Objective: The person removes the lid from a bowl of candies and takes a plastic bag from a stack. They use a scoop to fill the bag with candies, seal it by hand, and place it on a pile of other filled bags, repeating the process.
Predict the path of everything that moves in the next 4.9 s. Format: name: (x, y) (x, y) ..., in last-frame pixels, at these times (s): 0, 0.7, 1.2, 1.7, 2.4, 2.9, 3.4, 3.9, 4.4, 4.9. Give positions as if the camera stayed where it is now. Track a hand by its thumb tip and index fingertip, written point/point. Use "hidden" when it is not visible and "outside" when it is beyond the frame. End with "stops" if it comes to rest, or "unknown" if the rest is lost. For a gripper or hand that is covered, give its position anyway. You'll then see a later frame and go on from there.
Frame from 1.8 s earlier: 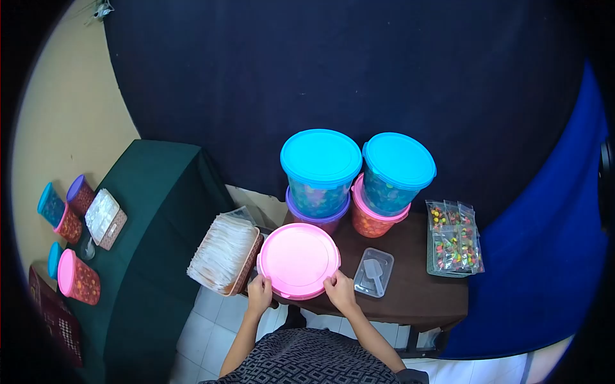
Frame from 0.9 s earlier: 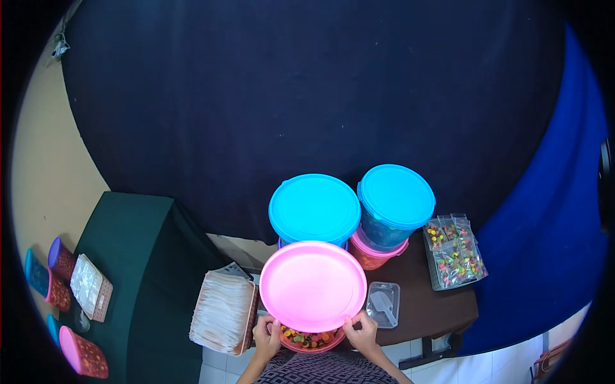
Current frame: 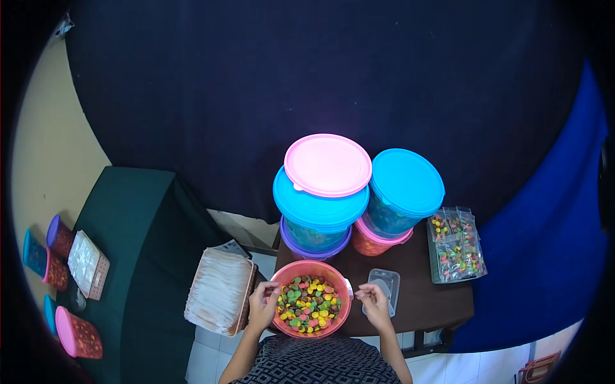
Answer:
clear zip bag: (233, 249) (233, 249) (233, 249) (233, 249) (236, 243) (221, 288) (277, 294) (281, 299) (284, 300) (279, 341)
left hand: (278, 291)/(277, 284) (306, 333)/(300, 324) (280, 337)/(272, 320) (210, 292)/(210, 284) (221, 247)/(221, 243) (197, 280)/(200, 277) (194, 312)/(213, 316) (195, 304)/(213, 302) (195, 304)/(194, 315) (266, 358)/(271, 312)
right hand: (360, 294)/(361, 288) (312, 336)/(316, 331) (310, 329)/(314, 328) (261, 319)/(262, 315) (251, 321)/(256, 312) (216, 312)/(224, 299) (266, 310)/(268, 308) (268, 317)/(271, 314) (276, 324)/(277, 315) (281, 339)/(283, 325)

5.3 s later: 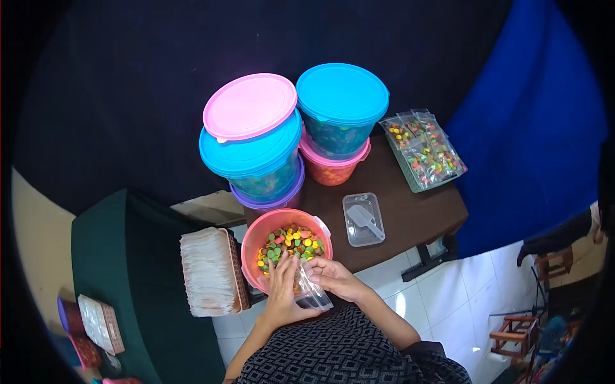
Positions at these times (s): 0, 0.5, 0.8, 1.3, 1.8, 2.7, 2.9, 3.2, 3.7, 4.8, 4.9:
clear zip bag: (307, 286) (313, 276) (296, 277) (267, 271) (285, 276) (240, 290) (238, 293) (234, 292) (235, 289) (240, 293) (240, 294)
translucent plastic scoop: (363, 219) (363, 219) (363, 219) (363, 219) (363, 219) (360, 216) (360, 213) (346, 205) (302, 239) (295, 248) (294, 248)
left hand: (323, 309)/(296, 257) (342, 300)/(280, 259) (338, 303)/(265, 259) (303, 289)/(246, 252) (300, 291)/(285, 264) (261, 287)/(253, 281) (261, 289)/(252, 282) (262, 293)/(242, 274) (274, 310)/(234, 267) (269, 306)/(240, 275) (269, 307)/(240, 276)
right hand: (309, 280)/(300, 269) (309, 263)/(283, 269) (297, 262)/(273, 272) (274, 260)/(263, 266) (305, 272)/(309, 271) (358, 230)/(371, 216) (361, 227)/(370, 217) (350, 218)/(360, 200) (312, 247)/(310, 240) (302, 254)/(293, 248) (303, 262)/(290, 252)

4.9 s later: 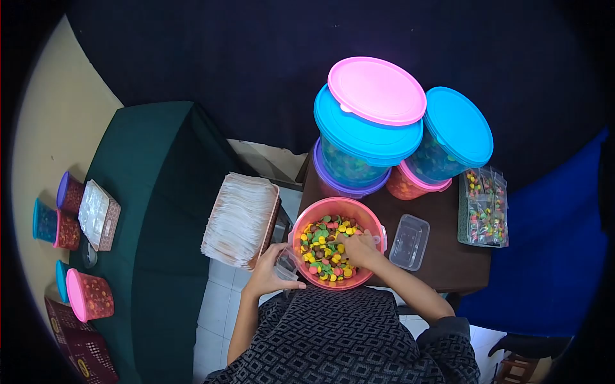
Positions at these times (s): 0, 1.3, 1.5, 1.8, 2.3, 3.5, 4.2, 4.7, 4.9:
clear zip bag: (287, 265) (335, 239) (347, 240) (347, 248) (325, 238) (280, 258) (334, 239) (345, 240) (346, 241)
translucent plastic scoop: (346, 240) (389, 224) (377, 233) (366, 238) (388, 228) (331, 251) (384, 222) (377, 234) (373, 239)
left hand: (303, 287)/(289, 245) (351, 267)/(331, 216) (358, 265)/(344, 219) (353, 267)/(351, 229) (340, 259)/(326, 213) (257, 242)/(289, 232) (350, 262)/(327, 213) (357, 260)/(343, 216) (357, 263)/(344, 217)
right hand: (348, 257)/(340, 242) (393, 246)/(386, 210) (390, 253)/(384, 220) (371, 260)/(369, 234) (395, 244)/(396, 217) (338, 262)/(324, 243) (397, 241)/(389, 206) (385, 251)/(382, 218) (382, 255)/(378, 222)

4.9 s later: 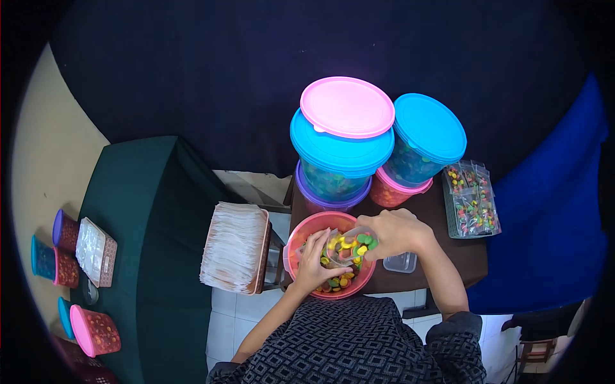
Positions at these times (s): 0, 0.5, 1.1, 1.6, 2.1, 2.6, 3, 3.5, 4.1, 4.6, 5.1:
clear zip bag: (335, 252) (326, 250) (307, 248) (298, 262) (317, 257) (315, 258) (320, 264) (331, 266) (334, 271) (336, 277) (336, 280)
translucent plastic scoop: (357, 244) (369, 237) (376, 259) (397, 247) stops
left hand: (349, 270)/(330, 230) (341, 270)/(321, 231) (322, 263)/(296, 228) (280, 260)/(285, 230) (306, 257)/(305, 226) (307, 282)/(296, 229) (312, 249)/(316, 248) (306, 253)/(308, 253) (313, 265)/(312, 263) (322, 272)/(319, 269) (321, 275)/(320, 274)
right hand: (370, 259)/(362, 229) (380, 253)/(374, 226) (384, 271)/(387, 249) (393, 260)/(408, 244) (319, 294)/(332, 237) (311, 289)/(324, 242) (324, 270)/(328, 250) (347, 245)/(343, 247) (351, 256)/(353, 257) (349, 264)/(350, 263) (344, 270)/(345, 269)

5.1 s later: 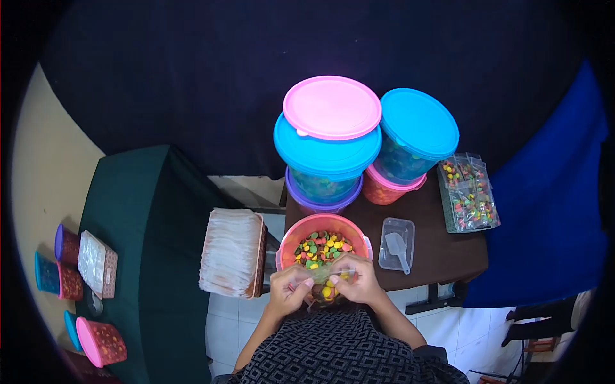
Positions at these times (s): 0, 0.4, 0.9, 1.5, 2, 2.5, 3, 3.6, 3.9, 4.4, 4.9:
clear zip bag: (325, 285) (318, 289) (332, 296) (431, 264) (446, 274) (452, 289) (485, 252) (485, 175) (481, 179) stops
left hand: (310, 281)/(309, 280) (310, 280)/(310, 280) (332, 290)/(332, 285) (438, 254)/(436, 253) (442, 270)/(441, 270) (448, 288)/(445, 292) (493, 242)/(490, 234) (500, 234)/(499, 228) (496, 236)/(493, 232) (522, 256)/(521, 249) (486, 323)/(484, 314)
right hand: (333, 275)/(334, 274) (322, 282)/(323, 281) (335, 286)/(339, 285) (448, 249)/(449, 250) (465, 257)/(467, 254) (473, 271)/(472, 269) (496, 255)/(491, 243) (495, 176)/(494, 177) (490, 173)/(487, 178) (502, 171)/(497, 174) (562, 246)/(556, 252)

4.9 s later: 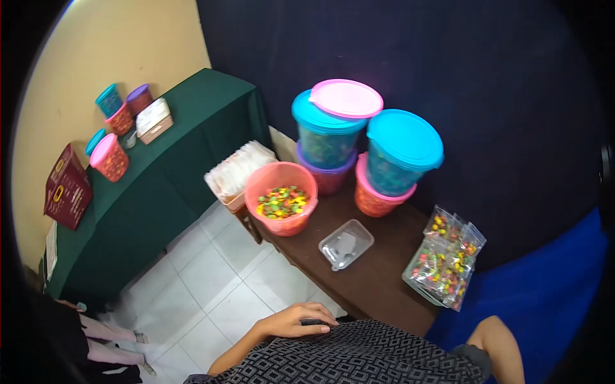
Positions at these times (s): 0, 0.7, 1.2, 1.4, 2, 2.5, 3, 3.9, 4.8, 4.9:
clear zip bag: hidden hidden hidden hidden hidden (259, 152) (248, 135) (269, 170) (247, 167) (248, 165)
left hand: (327, 332)/(336, 325) (241, 272)/(249, 270) (219, 200)/(222, 198) (224, 187)/(227, 187) (228, 186)/(235, 178) unknown
right hand: (466, 311)/(452, 309) (157, 246)/(158, 240) (268, 164)/(267, 156) (238, 163)/(242, 155) (247, 149)/(253, 148) (255, 153)/(265, 150) (236, 151)/(247, 148) (273, 206)/(276, 198) (265, 201)/(270, 191) (262, 180)/(271, 165)

